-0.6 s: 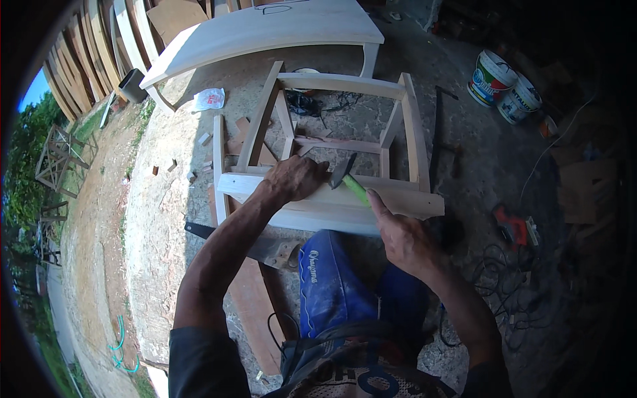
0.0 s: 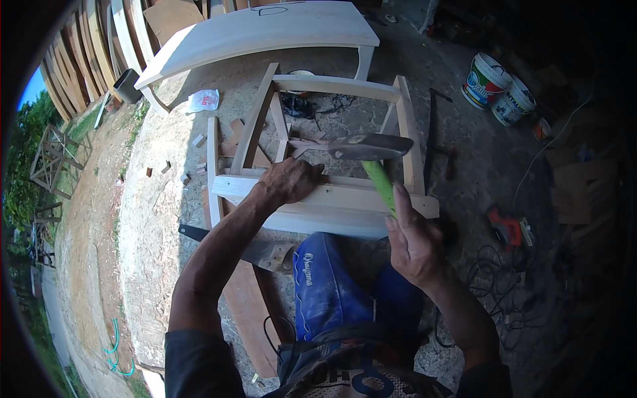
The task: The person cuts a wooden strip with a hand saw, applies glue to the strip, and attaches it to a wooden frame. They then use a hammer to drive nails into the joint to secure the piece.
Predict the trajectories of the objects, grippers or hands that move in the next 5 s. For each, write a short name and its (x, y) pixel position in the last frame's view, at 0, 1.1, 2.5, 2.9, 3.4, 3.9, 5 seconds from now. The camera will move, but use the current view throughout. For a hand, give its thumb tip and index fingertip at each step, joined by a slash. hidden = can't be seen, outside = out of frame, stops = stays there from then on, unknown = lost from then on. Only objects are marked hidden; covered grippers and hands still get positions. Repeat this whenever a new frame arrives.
hammer with green handle: (376, 173) (452, 233) (423, 273) (450, 249) (444, 218) (438, 211) (475, 178)
metal nail: (324, 176) hidden (409, 254) (415, 204) (409, 204) (410, 204) hidden
left hand: (319, 173)/(308, 182) (328, 207)/(326, 190) (404, 259)/(406, 251) (407, 208)/(408, 208) (399, 208)/(400, 205) (399, 208)/(404, 205) (403, 192)/(406, 191)
right hand: (385, 217)/(390, 178) (440, 253)/(449, 238) (415, 279)/(411, 281) (437, 269)/(433, 264) (448, 254)/(459, 223) (451, 249)/(456, 214) (467, 226)/(482, 190)

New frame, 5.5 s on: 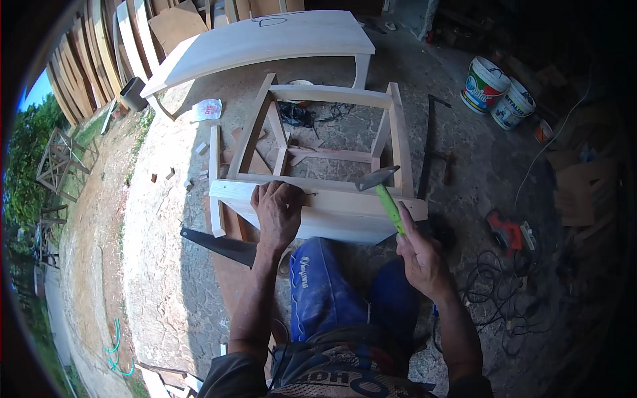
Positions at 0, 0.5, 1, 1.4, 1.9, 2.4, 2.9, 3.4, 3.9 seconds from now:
hammer with green handle: (386, 199) (339, 188) (335, 196) (330, 171) (257, 179) (235, 174) (240, 178) (233, 179) (319, 196)
metal nail: (310, 194) (311, 194) (312, 195) (252, 172) (230, 187) (231, 186) (234, 186) (227, 186) (323, 220)
left hand: (298, 195)/(298, 193) (299, 198)/(301, 196) (302, 196)/(303, 193) (244, 179)/(244, 176) (220, 194)/(222, 188) (221, 193)/(223, 187) (221, 193)/(225, 189) (217, 192)/(220, 187) (319, 224)/(318, 218)
right hand: (401, 240)/(404, 204) (366, 232)/(354, 196) (368, 230)/(355, 195) (353, 213)/(346, 174) (285, 209)/(272, 175) (266, 204)/(247, 173) (271, 208)/(248, 175) (266, 206)/(251, 176) (333, 233)/(343, 224)

